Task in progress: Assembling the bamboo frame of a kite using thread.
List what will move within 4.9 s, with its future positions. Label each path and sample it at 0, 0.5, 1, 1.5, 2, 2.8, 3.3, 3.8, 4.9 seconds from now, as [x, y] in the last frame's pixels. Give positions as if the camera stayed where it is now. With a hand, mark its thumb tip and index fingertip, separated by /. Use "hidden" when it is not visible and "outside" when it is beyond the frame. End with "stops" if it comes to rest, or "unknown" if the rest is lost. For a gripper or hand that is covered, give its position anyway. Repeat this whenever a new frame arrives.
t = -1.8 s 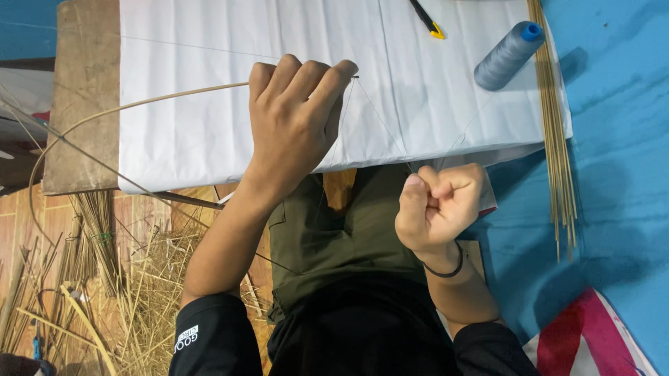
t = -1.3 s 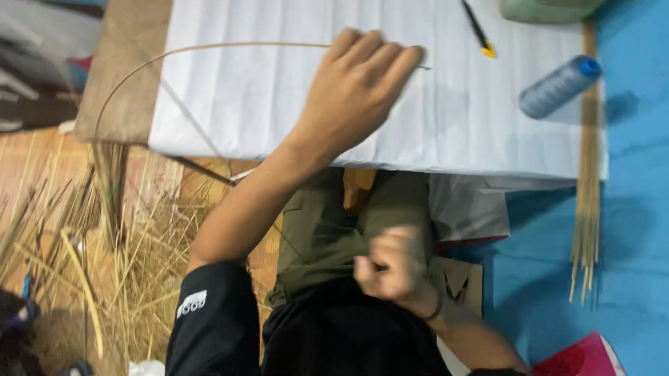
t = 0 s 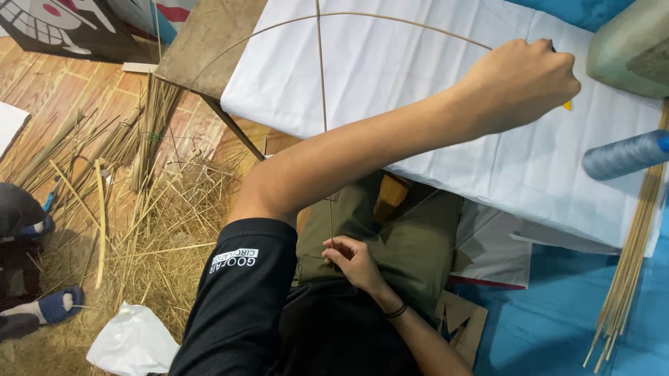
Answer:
bamboo kite frame with thread: [322, 78] [335, 90] [361, 106] [376, 104] [343, 103] [298, 118] [308, 124] [318, 121] [344, 82]
left hand: [559, 96]/[546, 87] [482, 148]/[513, 119] [452, 185]/[459, 160] [235, 142]/[239, 155] [322, 104]/[319, 85] [266, 32]/[273, 15] [285, 44]/[296, 25] [300, 42]/[308, 34] outside
right hand: [328, 250]/[324, 246] [330, 254]/[327, 250] [328, 264]/[326, 259] [357, 251]/[348, 244] [352, 295]/[342, 283] [335, 314]/[330, 255] [337, 312]/[327, 256] [343, 301]/[342, 236] [379, 194]/[419, 135]

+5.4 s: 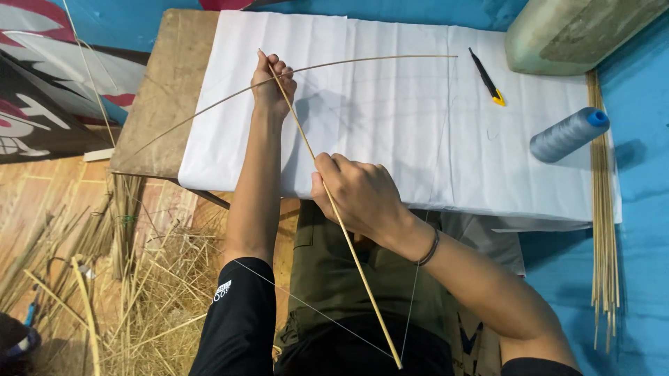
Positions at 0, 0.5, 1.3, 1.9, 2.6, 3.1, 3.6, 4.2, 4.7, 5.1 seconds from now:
bamboo kite frame with thread: [302, 131] [303, 140] [304, 144] [305, 141] [300, 143] [309, 136] [296, 140] [289, 144] [265, 150] [267, 142]
left hand: [256, 51]/[271, 61] [268, 65]/[278, 81] [266, 66]/[276, 81] [264, 65]/[276, 80] [267, 65]/[277, 80] [264, 65]/[277, 78] [266, 64]/[276, 80] [270, 66]/[279, 82] [267, 67]/[275, 83] [267, 66]/[286, 77]
right hand: [316, 175]/[328, 175] [316, 169]/[324, 171] [318, 176]/[319, 171] [308, 156]/[316, 160] [306, 165]/[316, 167] [306, 155]/[316, 151] [302, 170]/[308, 160] [316, 209]/[321, 186] [457, 133]/[477, 100] [439, 137]/[437, 130]

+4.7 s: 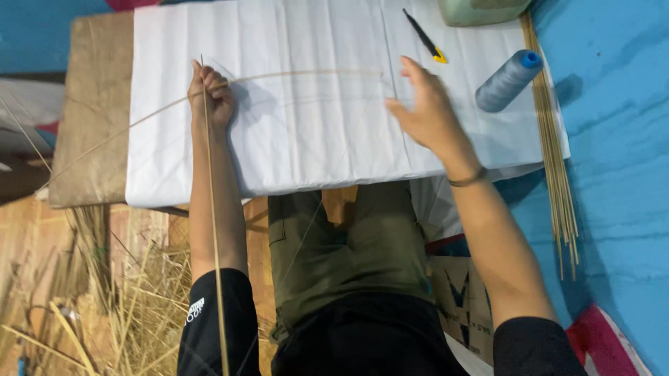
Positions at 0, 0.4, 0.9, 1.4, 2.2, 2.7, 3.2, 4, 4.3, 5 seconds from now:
bamboo kite frame with thread: [209, 151] [200, 146] [268, 78] [240, 78] [245, 75] [250, 70] [242, 82] [227, 97] [236, 94] [211, 70]
black and yellow utility knife: [425, 38] [425, 38] [425, 38] [425, 38] [425, 38] [415, 54] [404, 71] [398, 177] [384, 178] [380, 145]
left hand: [188, 61]/[201, 76] [186, 60]/[210, 68] [323, 191]/[332, 200] [396, 183]/[391, 172] [369, 153]/[381, 161] [388, 198]/[390, 196] [332, 174]/[348, 184] [336, 168]/[354, 176] [347, 177]/[368, 179] [338, 145]/[352, 139]
right hand: [393, 97]/[404, 59] [376, 104]/[374, 98] [422, 99]/[427, 106] [379, 130]/[382, 130] [440, 53]/[451, 48] unknown

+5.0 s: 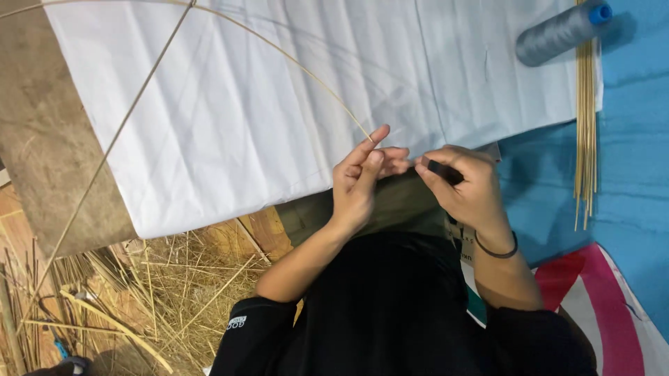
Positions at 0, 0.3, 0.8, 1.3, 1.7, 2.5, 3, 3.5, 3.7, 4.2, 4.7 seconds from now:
bamboo kite frame with thread: [162, 57] [156, 46] [168, 45] [167, 44] [170, 44] [172, 53] [205, 52] [182, 61] [158, 23] outside outside
black and yellow utility knife: [443, 171] [446, 162] [466, 153] [463, 134] [425, 125] [440, 98] [456, 44] [454, 36] [482, 50] stops
left hand: [376, 153]/[386, 134] [372, 141]/[364, 116] [383, 142]/[359, 108] [392, 145]/[360, 98] [390, 143]/[358, 98] [394, 149]/[358, 101] [387, 210]/[377, 181] [186, 71]/[174, 72] [160, 43]/[155, 48] outside outside
right hand: [419, 166]/[423, 160] [430, 159]/[428, 150] [440, 144]/[441, 141] [459, 146]/[457, 125] [435, 146]/[425, 112] [452, 119]/[448, 92] [459, 59]/[463, 43] [452, 76]/[461, 53] [473, 87]/[480, 76] [406, 150]/[394, 127] [373, 194]/[366, 172]

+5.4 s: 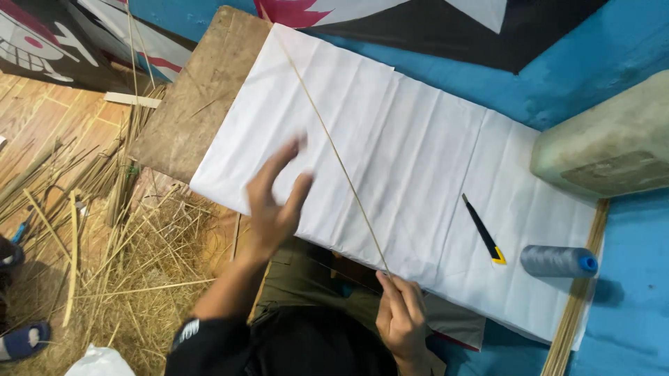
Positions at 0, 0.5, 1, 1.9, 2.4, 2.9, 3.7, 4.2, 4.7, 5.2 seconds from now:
bamboo kite frame with thread: [308, 96] [311, 157] [312, 155] [358, 171] [353, 167] [346, 174] [346, 169] [336, 168] stops
left hand: [308, 175]/[292, 145] [284, 161]/[300, 167] [285, 82]/[293, 92] [343, 116]/[352, 115] [317, 87]/[324, 102] [323, 93]/[327, 107] [314, 83]/[323, 99] stops
right hand: [387, 286]/[383, 270] [406, 307]/[396, 297] [372, 324]/[372, 318] [369, 262]/[370, 240] [378, 239]/[375, 209] [372, 241]/[365, 210] [365, 238]/[365, 211] [356, 241]/[354, 211] [363, 235]/[359, 209] [358, 240]/[356, 212]

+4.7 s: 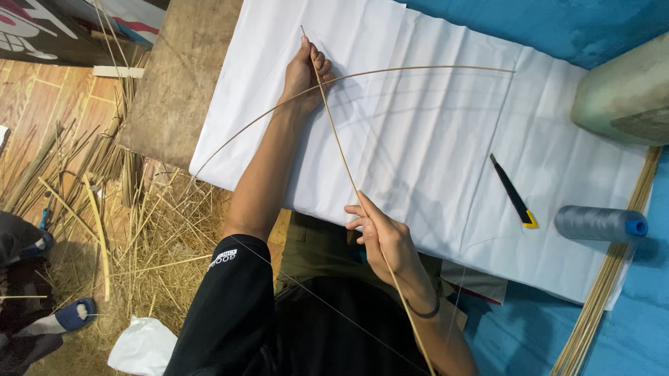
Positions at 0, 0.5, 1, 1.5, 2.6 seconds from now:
bamboo kite frame with thread: [338, 141] [339, 145] [337, 116] [339, 103] [302, 87]
left hand: [302, 35]/[313, 58] [304, 33]/[315, 56] outside/[323, 6] outside outside
right hand: [368, 217]/[362, 189] [363, 222]/[359, 192] [343, 217]/[353, 188] [340, 221]/[354, 187] [364, 306]/[357, 251]

